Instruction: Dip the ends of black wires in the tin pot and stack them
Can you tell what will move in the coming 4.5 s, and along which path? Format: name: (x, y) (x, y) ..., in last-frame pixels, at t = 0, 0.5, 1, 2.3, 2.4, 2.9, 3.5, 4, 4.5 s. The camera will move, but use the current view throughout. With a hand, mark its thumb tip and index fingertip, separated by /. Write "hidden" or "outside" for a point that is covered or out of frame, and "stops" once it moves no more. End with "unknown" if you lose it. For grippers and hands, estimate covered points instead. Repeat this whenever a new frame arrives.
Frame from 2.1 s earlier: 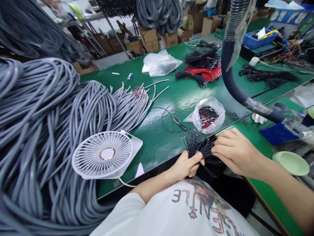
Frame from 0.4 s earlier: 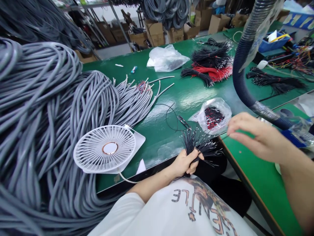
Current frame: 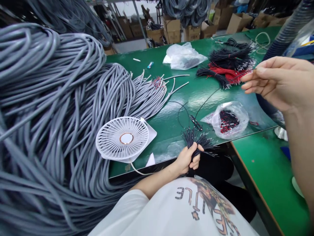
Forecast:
bundle of black wires: (197, 143) (195, 145) (199, 151) (231, 157) (232, 158) (225, 157) (219, 152) (217, 153) (209, 147)
single black wire: (212, 95) (202, 70) (184, 110) (180, 115) stops
left hand: (197, 142)/(202, 150) (195, 147)/(201, 156) (197, 154)/(203, 165) (236, 170)/(234, 172) (238, 172)/(235, 174) (229, 163)/(227, 171) (221, 157)/(221, 164) (220, 158)/(220, 166) (212, 152)/(214, 159)
right hand: (252, 72)/(256, 73) (207, 73)/(208, 73) (196, 121)/(194, 124) (249, 174)/(243, 170) (248, 169)/(243, 165) (245, 138)/(241, 142) (248, 151)/(240, 151) (249, 125)/(244, 123) (227, 138)/(230, 144)

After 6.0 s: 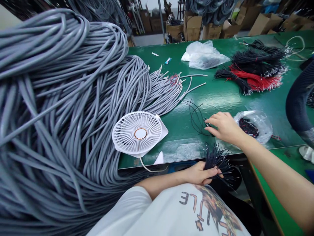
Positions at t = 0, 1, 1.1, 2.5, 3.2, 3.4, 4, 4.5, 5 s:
bundle of black wires: (216, 161) (248, 175) (248, 175) (228, 165) (241, 172) (245, 179) (258, 189) (258, 183) (244, 168)
left hand: (220, 170)/(223, 178) (250, 190)/(240, 193) (250, 190)/(242, 194) (228, 171)/(226, 178) (251, 190)/(237, 193) (255, 202)/(240, 201) (267, 209)/(257, 211) (269, 201)/(256, 208) (250, 179)/(244, 191)
right hand: (208, 127)/(208, 126) (266, 197)/(259, 188) (269, 197)/(263, 189) (267, 125)/(268, 132) (258, 188)/(251, 178) (261, 196)/(255, 191) (281, 224)/(276, 220) (272, 196)/(265, 195) (257, 173)/(254, 179)

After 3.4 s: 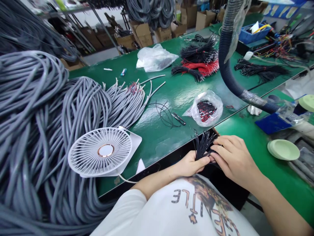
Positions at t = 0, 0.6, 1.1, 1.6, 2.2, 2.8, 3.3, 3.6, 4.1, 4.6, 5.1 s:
bundle of black wires: (204, 146) (215, 148) (215, 144) (202, 138) (199, 140) (200, 139) (196, 135) (200, 138) (205, 143) (193, 144) (191, 143)
single black wire: hidden hidden hidden hidden hidden hidden hidden hidden (208, 138) (166, 69) (164, 111)
left hand: (211, 158)/(208, 165) (221, 159)/(221, 165) (220, 153)/(220, 163) (207, 144)/(210, 155) (198, 141)/(203, 152) (199, 140)/(204, 151) (200, 140)/(205, 151) (203, 142)/(207, 152) (207, 149)/(208, 157) (189, 144)/(196, 152) (188, 146)/(195, 156)
right hand: (214, 152)/(212, 151) (232, 165)/(229, 164) (224, 148)/(221, 151) (209, 137)/(210, 142) (213, 116)/(208, 114) (209, 109)/(210, 115) (207, 137)/(205, 141) (214, 148)/(211, 152) (210, 136)/(214, 141) (179, 49)/(180, 52) (183, 117)/(184, 122)

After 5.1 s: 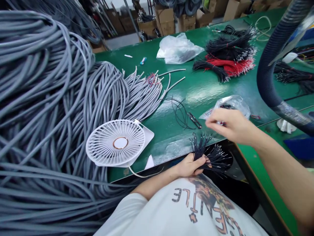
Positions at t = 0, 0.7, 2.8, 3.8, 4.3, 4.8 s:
bundle of black wires: (208, 153) (220, 154) (228, 182) (224, 164) (221, 161) (226, 162)
left hand: (206, 158)/(210, 168) (221, 158)/(221, 169) (223, 191)/(210, 189) (224, 172)/(209, 178) (221, 166)/(212, 176) (227, 172)/(212, 179)
right hand: (207, 126)/(206, 130) (235, 143)/(234, 148) (252, 203)/(262, 213) (233, 154)/(232, 158) (237, 116)/(238, 118) (240, 155)/(234, 147)

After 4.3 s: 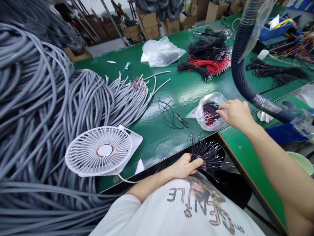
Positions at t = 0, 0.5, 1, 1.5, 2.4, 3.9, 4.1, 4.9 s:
bundle of black wires: (205, 155) (209, 155) (212, 160) (211, 163) (201, 164) (198, 152) (199, 154) (207, 161)
left hand: (203, 159)/(199, 170) (209, 164)/(198, 173) (213, 171)/(207, 177) (211, 174)/(201, 179) (200, 170)/(198, 180) (196, 155)/(199, 165) (195, 159)/(198, 169) (206, 169)/(203, 178)
right hand: (218, 111)/(219, 113) (218, 147)/(215, 140) (219, 154)/(215, 155) (215, 159)/(221, 163) (225, 128)/(230, 132) unknown

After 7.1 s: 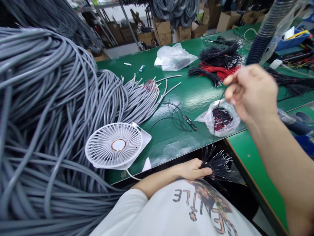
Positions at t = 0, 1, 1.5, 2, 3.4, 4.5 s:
bundle of black wires: (215, 164) (222, 177) (214, 166) (213, 170) (237, 167) (234, 165)
single black wire: (216, 115) (169, 115) stops
left hand: (212, 172)/(211, 180) (216, 184)/(215, 191) (217, 182)/(207, 184) (209, 176)/(198, 183) (238, 171)/(229, 180) (231, 166)/(230, 182)
right hand: (236, 71)/(238, 78) (217, 162)/(203, 159) (220, 176)/(224, 180) (257, 126)/(263, 134) (237, 125)/(229, 121) (287, 194)/(284, 190)

